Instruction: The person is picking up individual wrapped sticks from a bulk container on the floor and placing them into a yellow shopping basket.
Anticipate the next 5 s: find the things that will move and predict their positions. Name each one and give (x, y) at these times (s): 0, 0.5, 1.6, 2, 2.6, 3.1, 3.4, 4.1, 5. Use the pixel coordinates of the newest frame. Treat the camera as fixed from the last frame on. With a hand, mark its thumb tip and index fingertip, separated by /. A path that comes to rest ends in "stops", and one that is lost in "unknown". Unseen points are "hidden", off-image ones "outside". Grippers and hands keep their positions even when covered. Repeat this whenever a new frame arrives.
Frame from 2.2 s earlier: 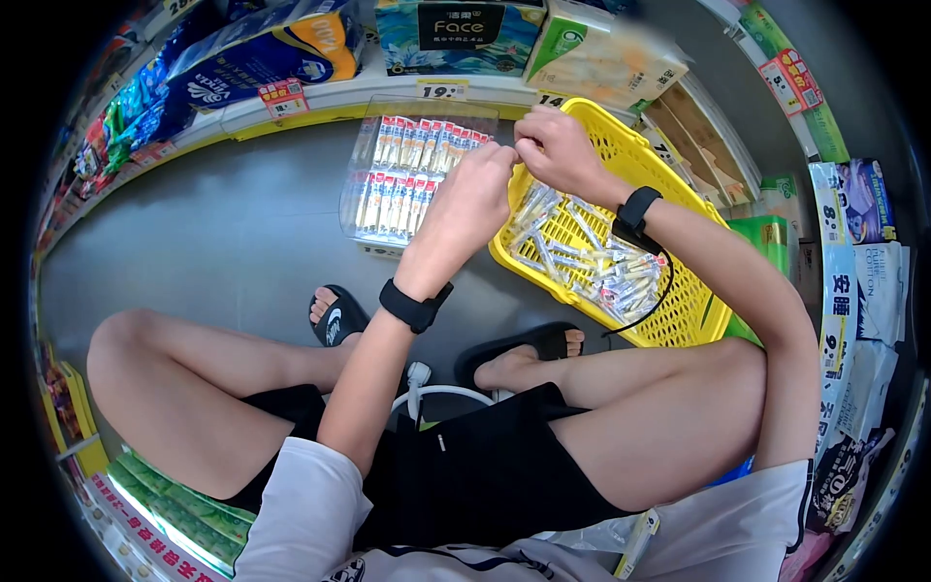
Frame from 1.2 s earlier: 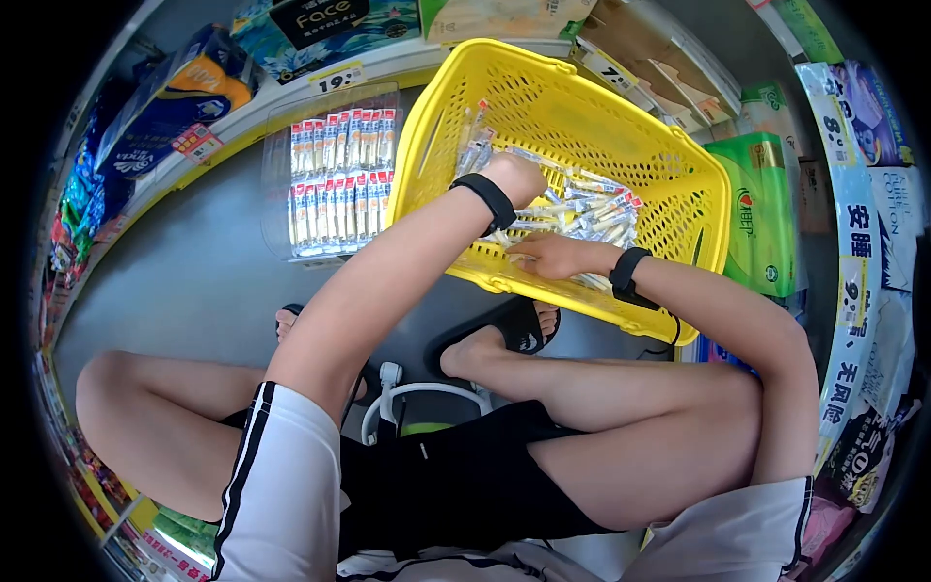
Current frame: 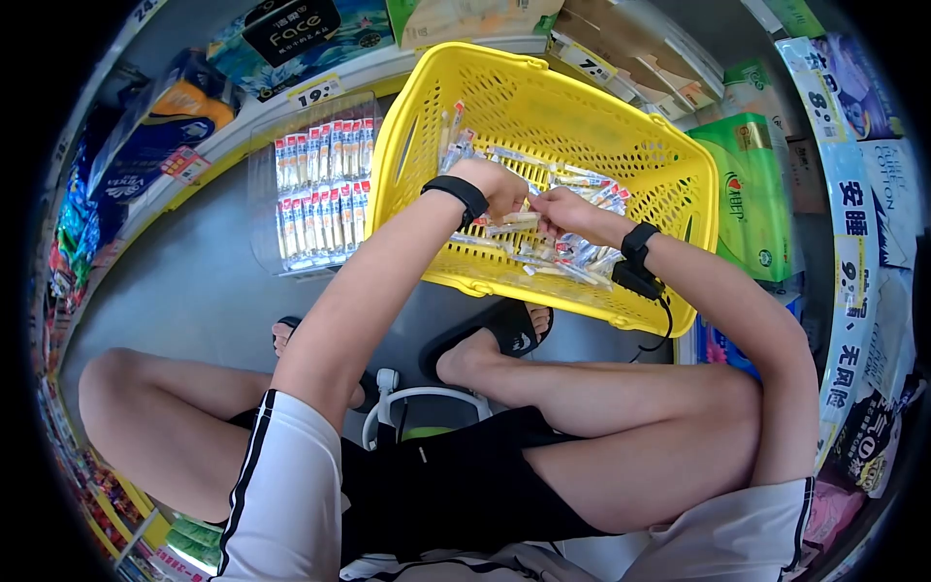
wrapped snack stick with red tip: (532, 201) (526, 192) (512, 155) (469, 147) (338, 124) (321, 147) (333, 149) stops
left hand: (494, 227)/(508, 206) (487, 209)/(484, 200) (491, 190)/(477, 152) (473, 192)/(455, 157) (339, 165)/(313, 140) (318, 186)/(305, 154) (327, 184)/(319, 157) (346, 178)/(345, 154) (345, 182)/(349, 163)
right hand: (525, 200)/(533, 216) (532, 200)/(538, 215) (513, 173)/(516, 170) (463, 148)/(464, 147) (330, 86)/(345, 76) (324, 113)/(324, 104) (331, 119)/(337, 110) (352, 143)/(364, 129) (360, 141)/(366, 131)

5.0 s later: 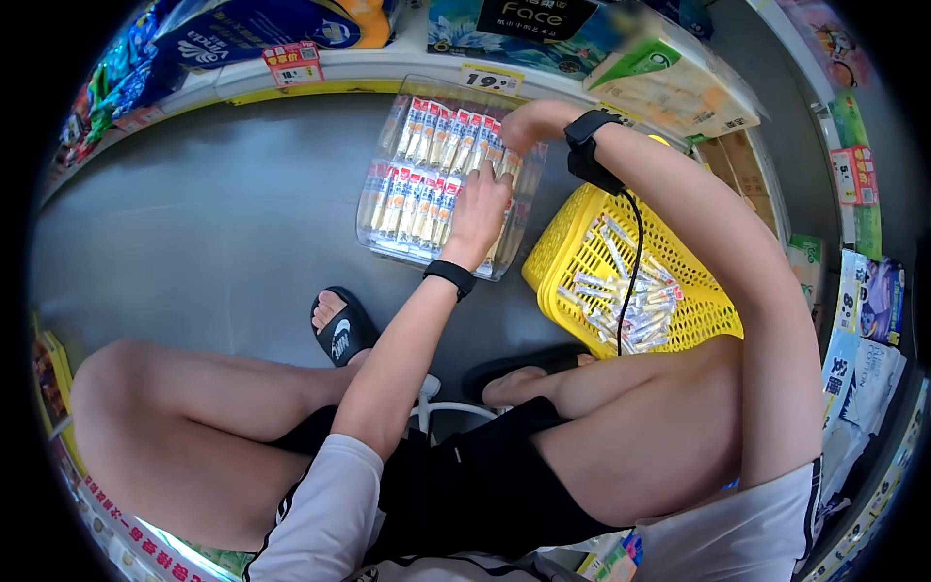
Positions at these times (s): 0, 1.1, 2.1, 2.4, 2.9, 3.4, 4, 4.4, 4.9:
wrapped snack stick with red tip: hidden hidden hidden hidden hidden (646, 277) (649, 277) (641, 281) (623, 231)
left hand: (492, 191)/(504, 175) (629, 286)/(642, 291) (625, 288)/(627, 289) (614, 281)/(614, 278) (624, 278)/(625, 276) (628, 272)/(638, 265) (624, 263)/(628, 259) (626, 284)/(624, 272) (596, 257)/(590, 241)
right hand: (516, 156)/(518, 147) (652, 222)/(652, 222) (636, 300)/(637, 292) (637, 296)/(636, 291) (639, 297)/(634, 287) (649, 289)/(643, 283) (667, 276)/(661, 281) (657, 273)/(655, 278) (640, 205)/(640, 197)

